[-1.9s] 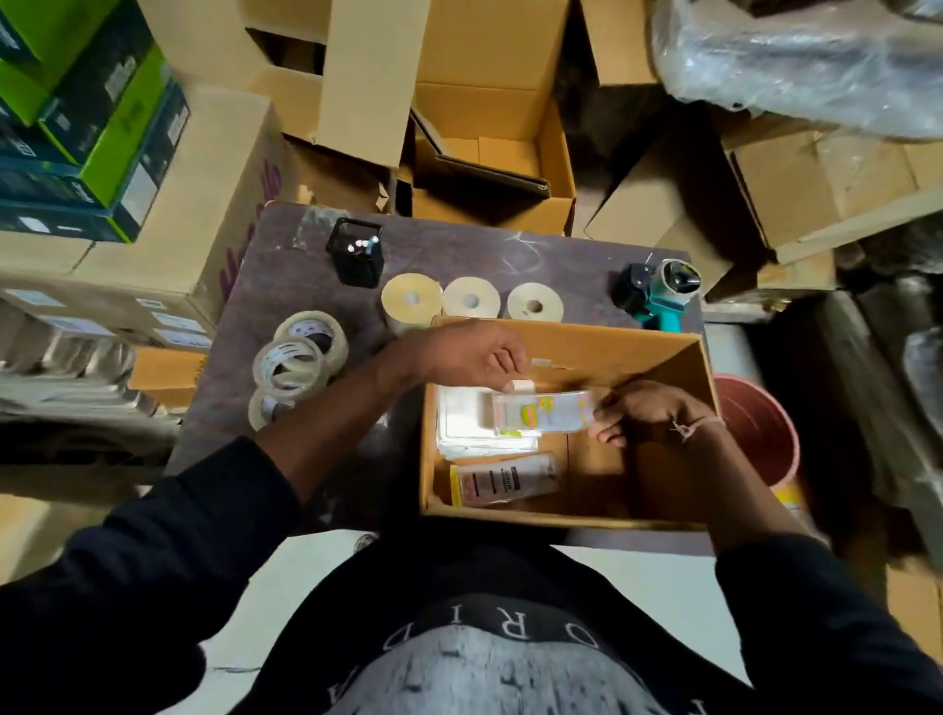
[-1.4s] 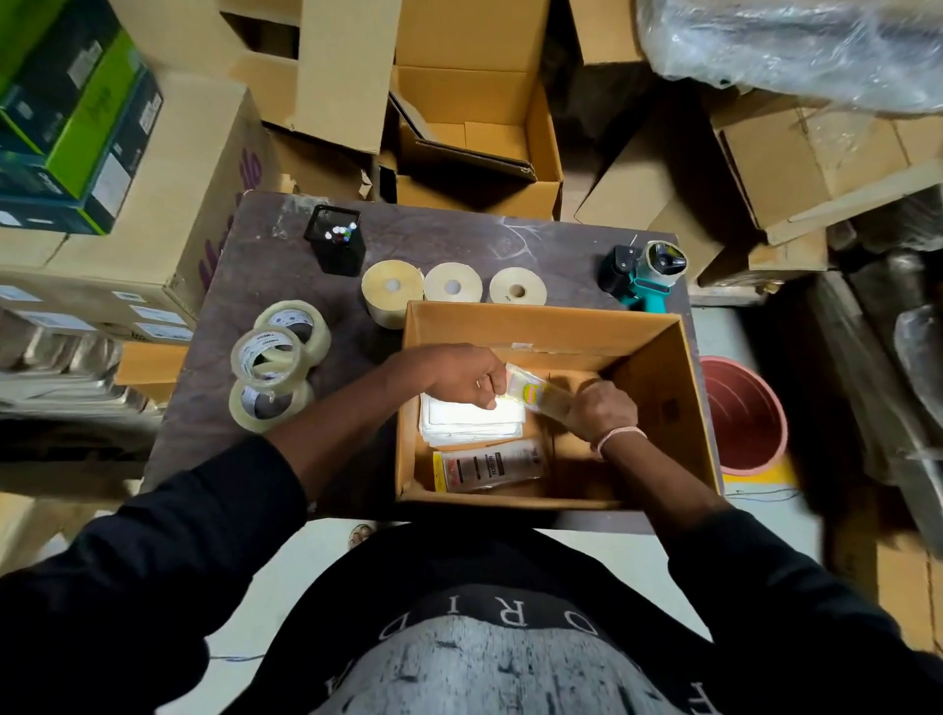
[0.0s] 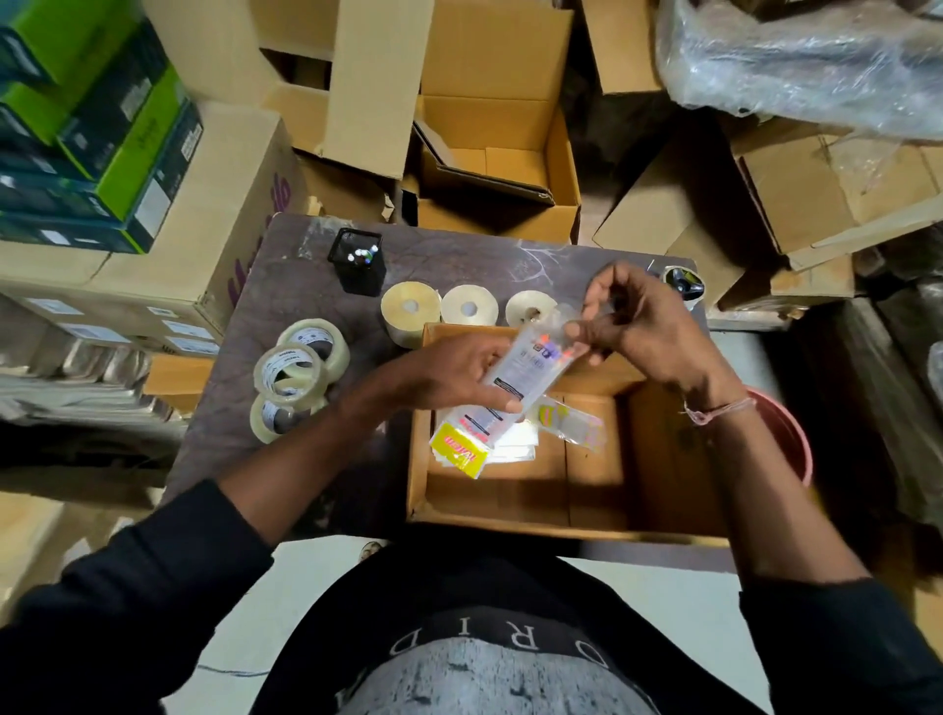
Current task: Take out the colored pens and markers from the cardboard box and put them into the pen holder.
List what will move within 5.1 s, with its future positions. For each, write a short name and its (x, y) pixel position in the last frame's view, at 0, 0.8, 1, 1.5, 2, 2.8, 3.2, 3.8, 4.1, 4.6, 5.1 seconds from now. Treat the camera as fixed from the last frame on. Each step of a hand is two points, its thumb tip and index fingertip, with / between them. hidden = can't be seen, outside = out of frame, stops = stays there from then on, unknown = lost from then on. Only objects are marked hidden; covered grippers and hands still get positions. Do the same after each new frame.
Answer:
clear plastic pen packet with yellow header: (504, 392) (438, 357) (434, 353) (413, 355) (399, 363) (377, 355) (313, 355) (281, 351) (274, 350) (279, 285) (299, 267)
bunch of colored pens: (548, 345) (507, 320) (500, 322) (471, 322) (455, 326) (442, 302) (408, 280) (345, 232) (347, 234) (303, 213) (320, 238)
left hand: (520, 405)/(528, 375) (461, 358)/(466, 340) (454, 355)/(457, 337) (433, 362)/(437, 339) (418, 375)/(431, 349) (391, 359)/(397, 342) (331, 354)/(337, 342) (283, 344)/(283, 331) (276, 339)/(275, 327) (270, 244)/(287, 262) (281, 208)/(290, 234)
right hand: (574, 332)/(589, 307) (521, 330)/(502, 302) (510, 334)/(497, 304) (491, 337)/(467, 315) (473, 331)/(460, 309) (450, 314)/(446, 299) (446, 262)/(445, 249) (378, 207)/(369, 202) (372, 218)/(369, 213) (358, 227)/(351, 220) (364, 245)/(363, 237)

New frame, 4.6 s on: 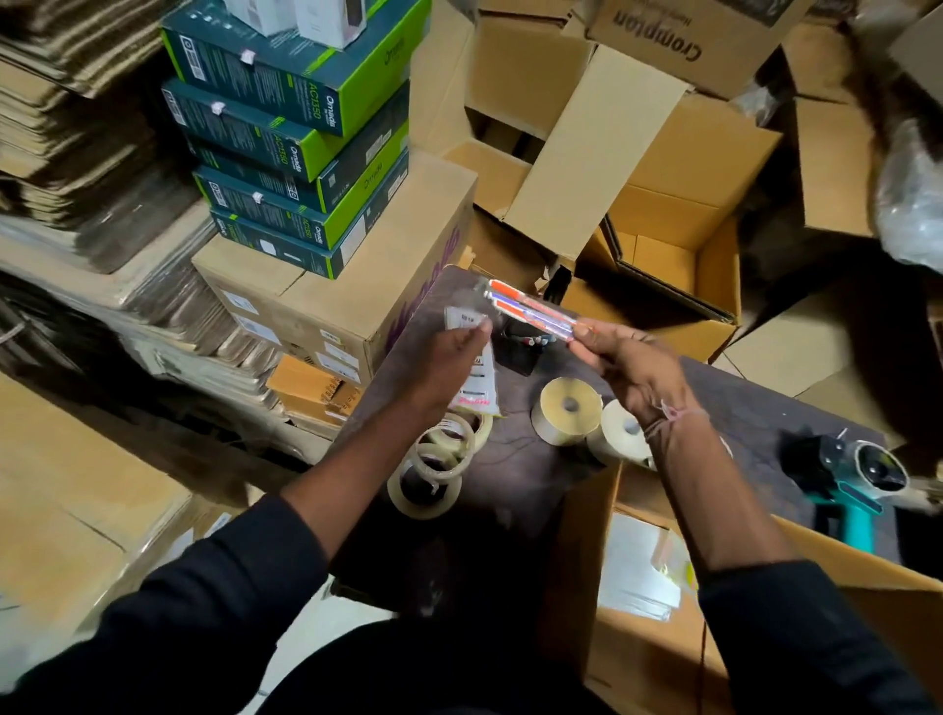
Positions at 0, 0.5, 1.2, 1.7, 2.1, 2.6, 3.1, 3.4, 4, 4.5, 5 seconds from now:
clear plastic pen packet with yellow header: (682, 566) (682, 566) (682, 566) (682, 566) (682, 566) (682, 566) (682, 566) (682, 566) (664, 548) (711, 596) (772, 531)
clear plastic pen packet with yellow header: (473, 366) (499, 354) (492, 374) (468, 361) (449, 398) (453, 397) (529, 384) (619, 424) (666, 480) (673, 486) (719, 500)
bunch of colored pens: (532, 311) (541, 341) (526, 343) (574, 315) (548, 299) (546, 323) (548, 328) stops
left hand: (485, 329)/(494, 349) (512, 301)/(507, 324) (533, 317)/(512, 324) (477, 322)/(474, 336) (459, 373)/(461, 374) (463, 371)/(466, 372) (553, 378)/(521, 335) (646, 425)/(652, 413) (711, 504)/(706, 470) (718, 521)/(704, 491) (774, 538)/(760, 507)
right hand: (578, 337)/(575, 329) (585, 361)/(583, 349) (527, 382)/(534, 351) (558, 330)/(568, 324) (533, 306)/(540, 305) (539, 317)/(552, 306) (646, 312)/(637, 315) (752, 404)/(737, 408) (732, 628)/(707, 597) (774, 629)/(743, 605) (842, 587)/(861, 545)

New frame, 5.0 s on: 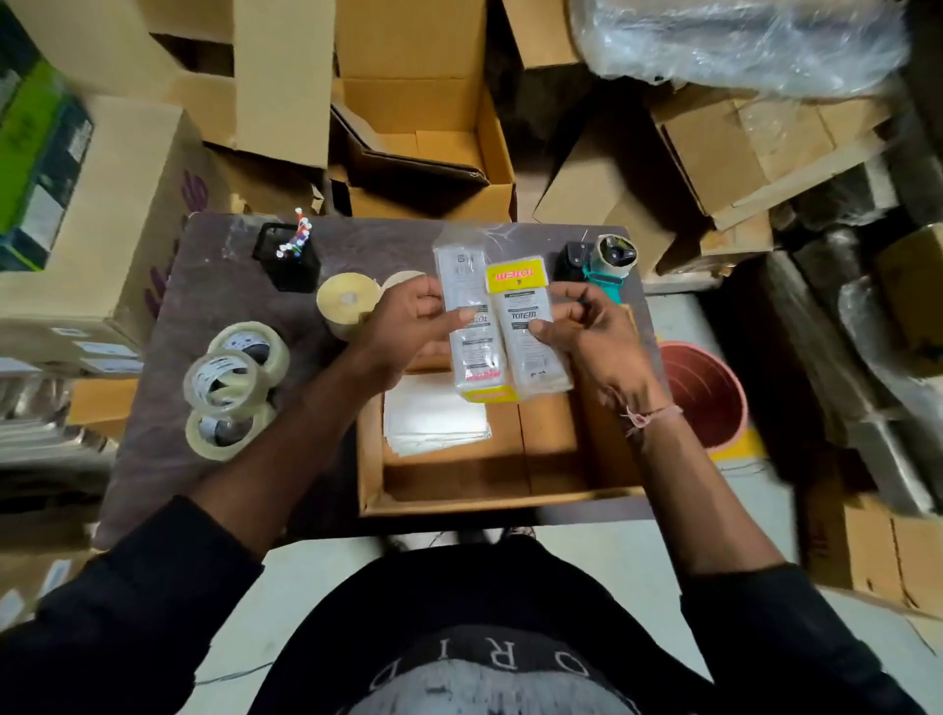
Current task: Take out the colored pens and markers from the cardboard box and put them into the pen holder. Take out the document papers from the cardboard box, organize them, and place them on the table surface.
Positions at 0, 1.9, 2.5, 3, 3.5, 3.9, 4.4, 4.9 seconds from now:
clear plastic pen packet with yellow header: (529, 327) (676, 409) (676, 409) hidden hidden hidden hidden hidden
clear plastic pen packet with yellow header: (473, 318) (706, 409) hidden hidden hidden hidden hidden hidden
stack of white document papers: (435, 414) (435, 414) (435, 414) (435, 414) (431, 411) (467, 398) (485, 329) (462, 272)
left hand: (470, 317)/(464, 300) (671, 336)/(657, 328) (576, 315)/(572, 302) (447, 324)/(454, 309) (419, 328)/(440, 303) (468, 358)/(454, 304) (426, 363)/(451, 322) (433, 306)/(416, 266)
right hand: (532, 331)/(547, 297) (732, 370)/(722, 369) (671, 285)/(677, 296) (495, 395)/(501, 395) (494, 415)/(467, 418) (486, 382)/(485, 364) (505, 276)/(496, 313) (484, 279)/(488, 246)

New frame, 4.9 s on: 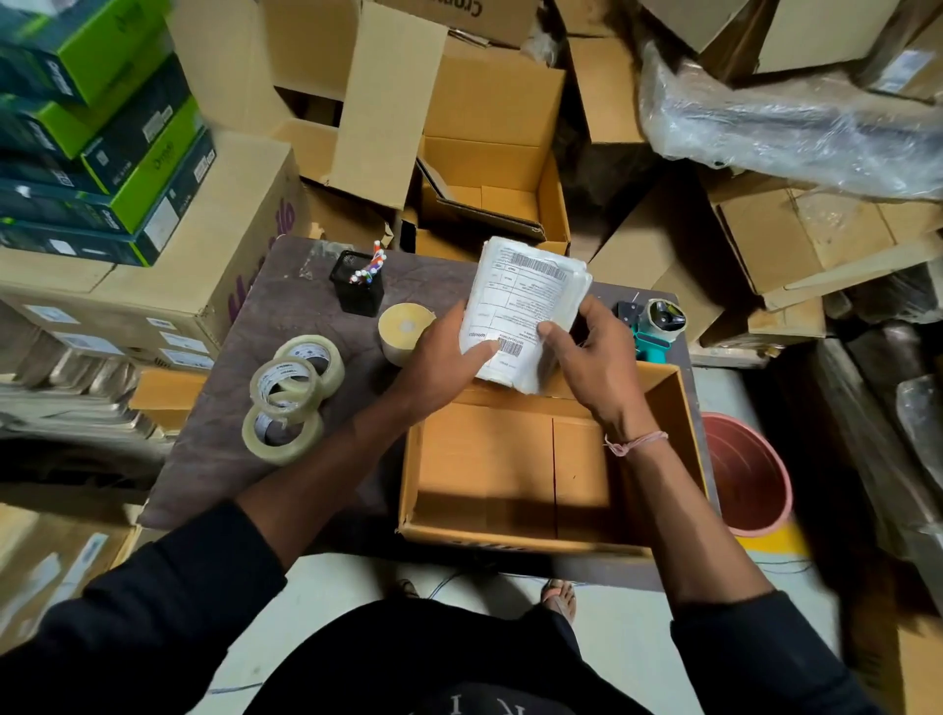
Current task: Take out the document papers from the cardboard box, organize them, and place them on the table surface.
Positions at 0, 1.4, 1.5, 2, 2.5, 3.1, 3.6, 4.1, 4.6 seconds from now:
stack of white document papers: (523, 314) (529, 283) (527, 286) (534, 297) (480, 360) (476, 290) (477, 295) (472, 296) (494, 283)
left hand: (494, 341)/(483, 304) (494, 293)/(492, 269) (494, 295)/(493, 269) (490, 308)/(500, 278) (458, 319)/(468, 317) (460, 308)/(457, 281) (440, 294)/(453, 278) (449, 290)/(437, 263) (422, 286)/(432, 270)
right hand: (547, 322)/(553, 293) (549, 312)/(556, 295) (543, 319)/(550, 307) (542, 325)/(554, 313) (527, 333)/(525, 326) (519, 326)/(517, 325) (513, 300)/(518, 299) (521, 303)/(535, 302) (564, 294)/(577, 284)

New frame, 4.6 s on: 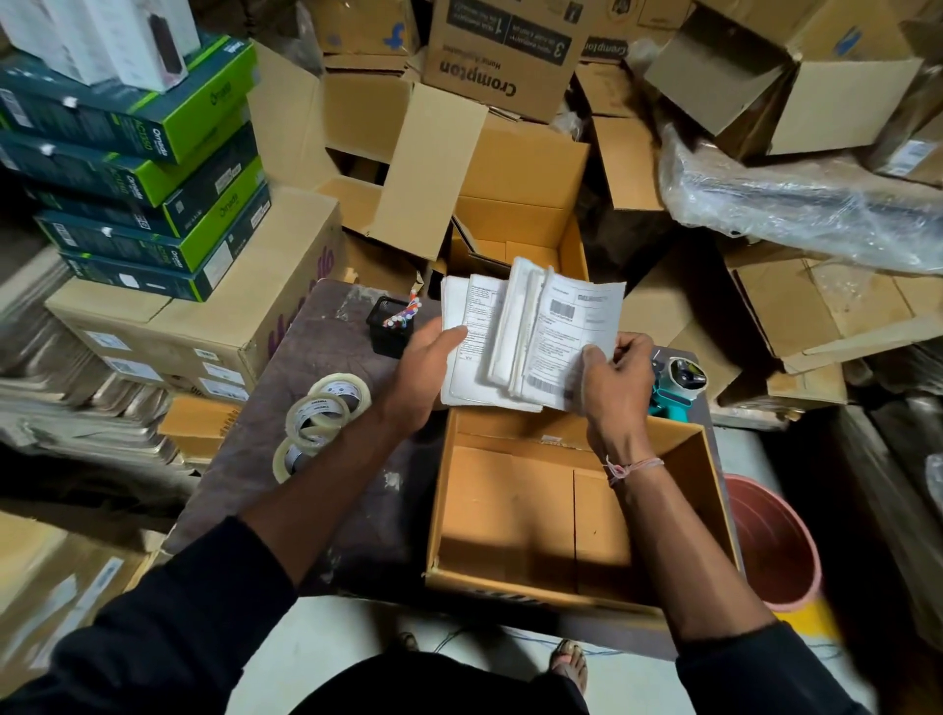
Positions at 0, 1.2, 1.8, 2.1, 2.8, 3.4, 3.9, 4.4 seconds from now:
stack of white document papers: (528, 336) (521, 329) (477, 355) (476, 349) (337, 406) (285, 506) (305, 520) (307, 520)
left hand: (462, 336)/(471, 321) (491, 326)/(490, 301) (454, 363)/(441, 333) (449, 362)/(438, 337) (272, 416)/(275, 406) (213, 536)/(196, 522) (236, 547)/(216, 545) (254, 504)/(235, 495)
right hand: (596, 350)/(609, 342) (541, 340)/(539, 316) (484, 379)/(482, 350) (481, 380)/(478, 361) (349, 396)/(352, 392) (305, 503)/(297, 492) (324, 511)/(335, 506) (334, 477)/(333, 481)

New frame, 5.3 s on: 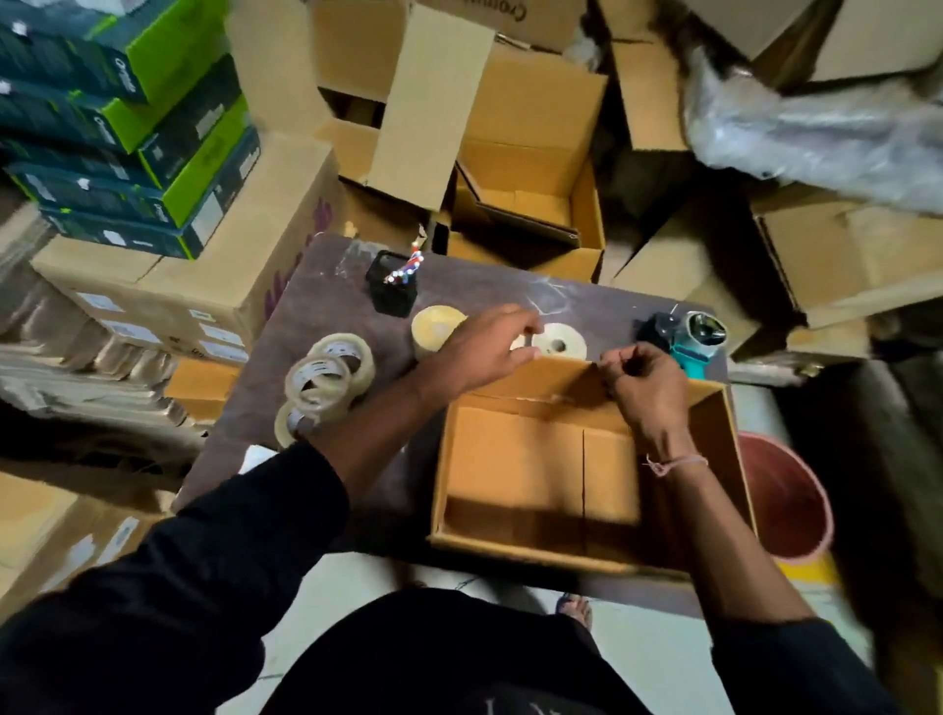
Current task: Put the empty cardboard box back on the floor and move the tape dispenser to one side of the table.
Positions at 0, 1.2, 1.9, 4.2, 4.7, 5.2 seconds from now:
open brown cardboard box: (586, 469) (779, 532) (920, 637) hidden (731, 632) (833, 663)
left hand: (536, 352)/(536, 332) (727, 421)/(708, 410) (848, 531)/(834, 517) unknown
right hand: (606, 363)/(604, 360) (895, 533)/outside outside unknown

